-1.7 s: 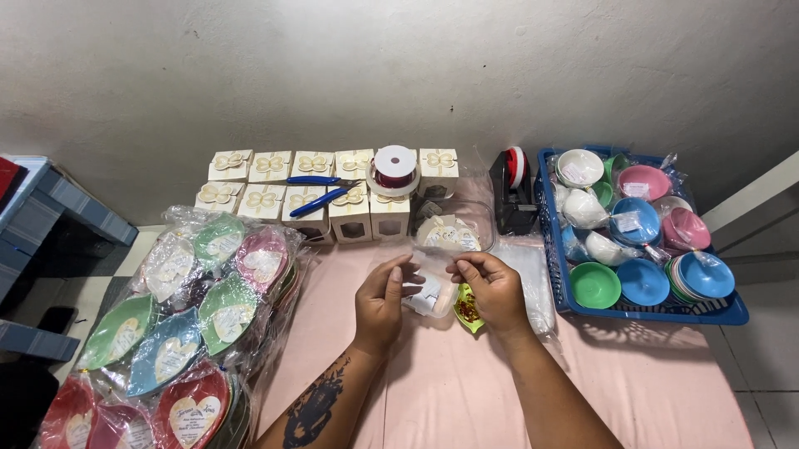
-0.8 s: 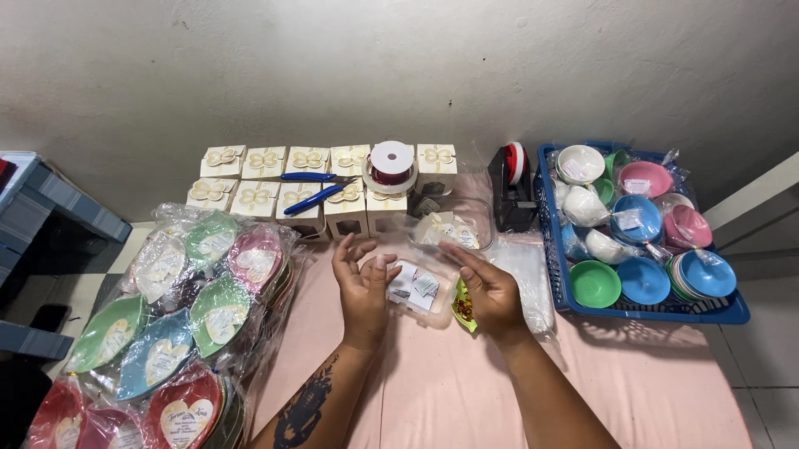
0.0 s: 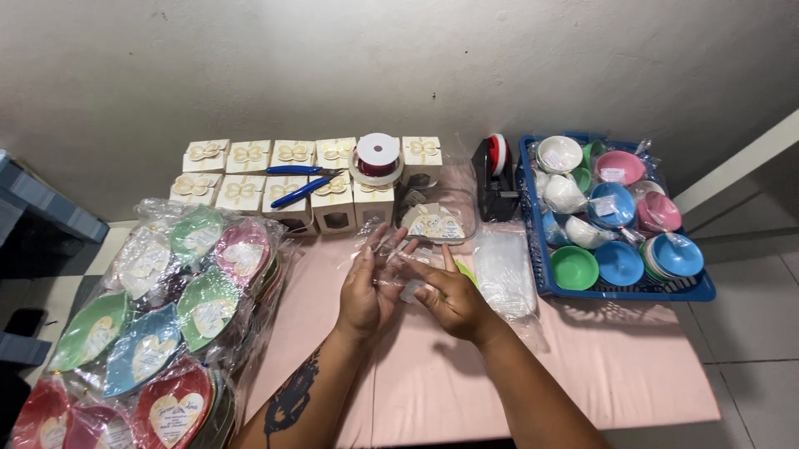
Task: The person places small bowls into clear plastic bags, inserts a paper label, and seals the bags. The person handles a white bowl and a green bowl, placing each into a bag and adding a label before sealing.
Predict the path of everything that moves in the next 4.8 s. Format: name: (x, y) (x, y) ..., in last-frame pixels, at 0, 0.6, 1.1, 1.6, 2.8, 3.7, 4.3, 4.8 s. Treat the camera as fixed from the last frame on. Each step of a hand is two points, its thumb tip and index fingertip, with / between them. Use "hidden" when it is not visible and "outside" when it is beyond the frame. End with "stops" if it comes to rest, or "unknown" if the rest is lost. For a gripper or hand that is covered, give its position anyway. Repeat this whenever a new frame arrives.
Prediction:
small green bowl: (573, 268) (572, 268) (571, 267) (490, 277) (412, 256) (420, 263) (420, 258) (413, 260)
clear plastic bag: (390, 259) (388, 270) (397, 274) (387, 262) (395, 263) (416, 262) stops
left hand: (369, 250)/(383, 224) (368, 266)/(387, 234) (378, 268)/(404, 245) (359, 262)/(382, 238) (397, 263)/(376, 236) (410, 266)/(397, 241) (389, 259)/(384, 237) (389, 261)/(383, 250)
right hand: (413, 291)/(399, 261) (593, 278)/(590, 268) (589, 270)/(592, 270) (504, 269)/(508, 274) (428, 264)/(428, 235) (453, 246)/(447, 245) (456, 247)/(454, 248) (444, 251)/(447, 252)

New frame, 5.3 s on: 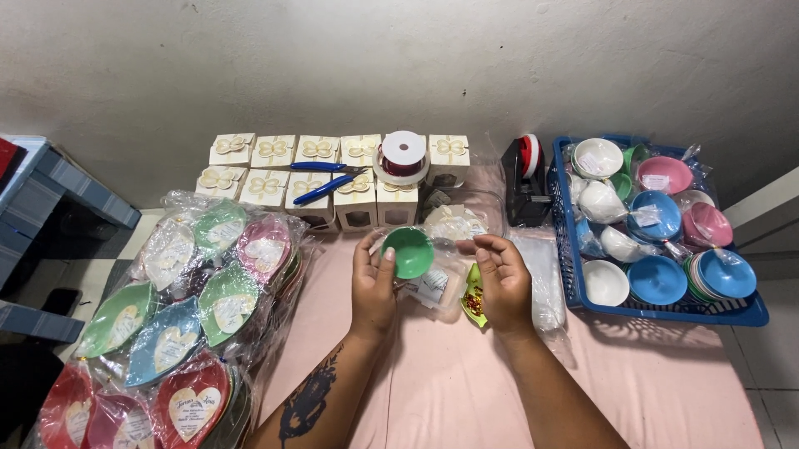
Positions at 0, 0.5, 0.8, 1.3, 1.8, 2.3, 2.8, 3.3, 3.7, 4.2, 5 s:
small green bowl: (407, 253) (390, 248) (393, 250) (392, 248) (417, 257) (427, 265) (427, 262) (429, 261) (431, 267) (432, 263) (431, 275)
clear plastic bag: (427, 252) (408, 242) (409, 244) (412, 245) (437, 254) (441, 260) (439, 261) (440, 261) (440, 267) (442, 263) (442, 271)
small white paper label: hidden hidden hidden (446, 267) (465, 251) (455, 263) (437, 263) (429, 267) (429, 271) (427, 262) (425, 274)
left hand: (383, 251)/(378, 233) (361, 252)/(360, 235) (366, 254)/(366, 237) (365, 251)/(361, 231) (432, 276)/(398, 228) (448, 293)/(422, 236) (446, 288)/(414, 236) (445, 284)/(413, 234) (448, 294)/(423, 237) (448, 296)/(423, 239) (450, 292)/(432, 245)
right hand: (481, 251)/(476, 239) (440, 281)/(431, 273) (441, 284)/(434, 279) (458, 267)/(453, 267) (481, 249)/(482, 237) (470, 260)/(474, 249) (468, 252)/(459, 251) (448, 268)/(446, 263) (445, 280)/(439, 277) (447, 268)/(440, 266) (463, 253)/(454, 258)

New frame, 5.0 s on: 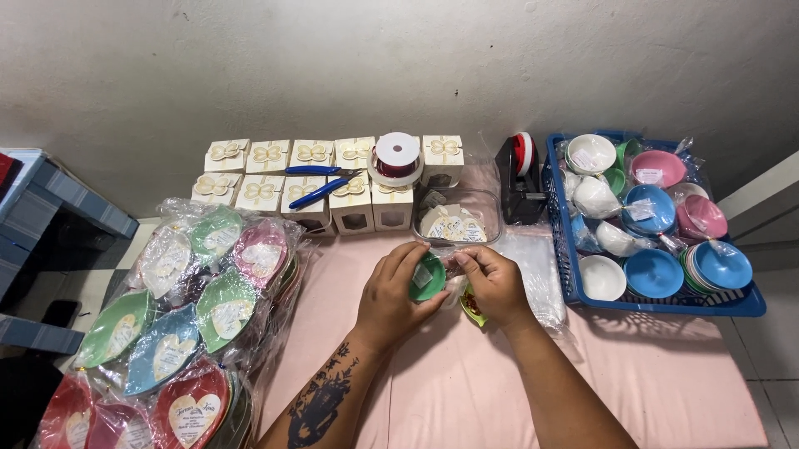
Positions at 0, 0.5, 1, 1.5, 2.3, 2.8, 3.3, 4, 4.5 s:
small green bowl: (427, 277) (426, 281) (428, 282) (397, 268) (415, 278) (403, 269) (417, 285) (426, 300) (421, 297)
clear plastic bag: (438, 272) (439, 272) (439, 276) (405, 260) (417, 269) (408, 258) (427, 272) (437, 294) (429, 293)
left hand: (447, 293)/(427, 247) (443, 292)/(430, 250) (441, 291)/(431, 252) (378, 258)/(404, 238) (404, 268)/(422, 248) (388, 261)/(408, 242) (431, 287)/(433, 258) (444, 305)/(450, 273) (441, 300)/(445, 280)
right hand: (459, 253)/(450, 259) (457, 253)/(445, 265) (465, 254)/(450, 265) (433, 296)/(429, 281) (422, 300)/(414, 263) (420, 301)/(413, 271) (432, 282)/(426, 272) (442, 289)/(455, 288) (441, 287)/(432, 281)

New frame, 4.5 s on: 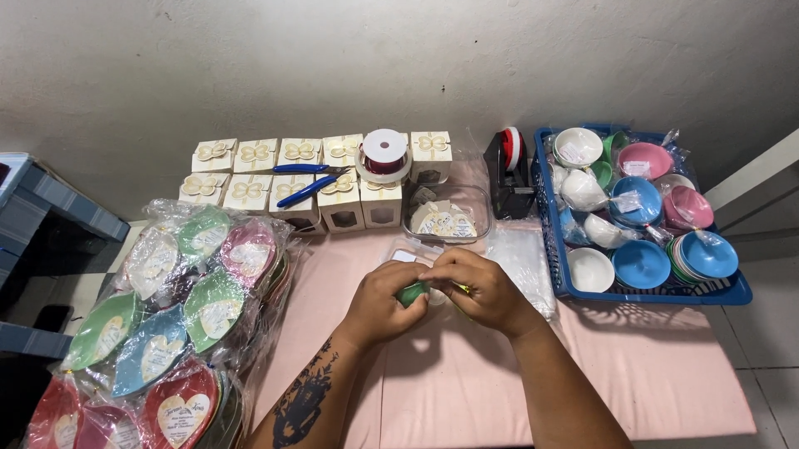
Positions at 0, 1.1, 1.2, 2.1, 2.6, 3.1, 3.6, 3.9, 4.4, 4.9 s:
small green bowl: (411, 293) (400, 279) (400, 279) (400, 274) (406, 275) (412, 275) (410, 280) (409, 280) (403, 282) (408, 286)
clear plastic bag: (418, 289) (409, 270) (409, 270) (408, 268) (425, 266) (419, 270) (417, 275) (417, 275) (410, 276) (412, 283)
left hand: (431, 296)/(434, 276) (413, 270)/(419, 256) (416, 272)/(419, 257) (414, 271)/(409, 251) (417, 273)/(419, 252) (432, 288)/(423, 250) (422, 278)/(423, 259) (416, 279)/(420, 266) (418, 281)/(417, 267) (425, 289)/(423, 275)
right hand: (429, 282)/(421, 277) (425, 270)/(425, 263) (424, 270)/(426, 264) (427, 274)/(411, 264) (425, 281)/(436, 235) (429, 270)/(426, 264) (426, 271)/(424, 259) (432, 269)/(426, 260) (426, 294)/(416, 264) (427, 282)/(421, 281)

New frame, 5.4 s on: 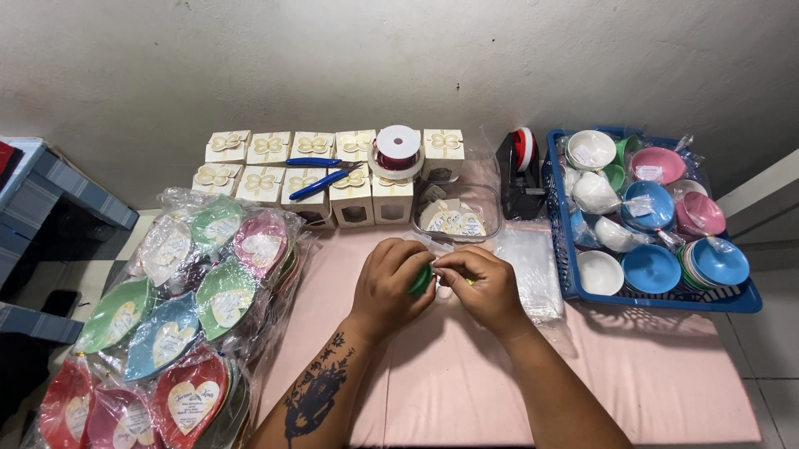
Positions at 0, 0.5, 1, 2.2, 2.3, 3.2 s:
small green bowl: (421, 279) (423, 277) (434, 236) (412, 270) (413, 272) (424, 265)
clear plastic bag: (426, 277) (430, 274) (438, 237) (421, 266) (422, 268) (429, 262)
left hand: (436, 276)/(434, 258) (443, 285)/(437, 253) (407, 257)/(401, 232) (428, 275)/(425, 259) (429, 272)/(427, 259) (435, 276)/(427, 241)
right hand: (441, 267)/(437, 263) (445, 260)/(441, 259) (463, 251)/(463, 251) (442, 270)/(437, 274) (441, 272)/(437, 276) (447, 262)/(445, 266)

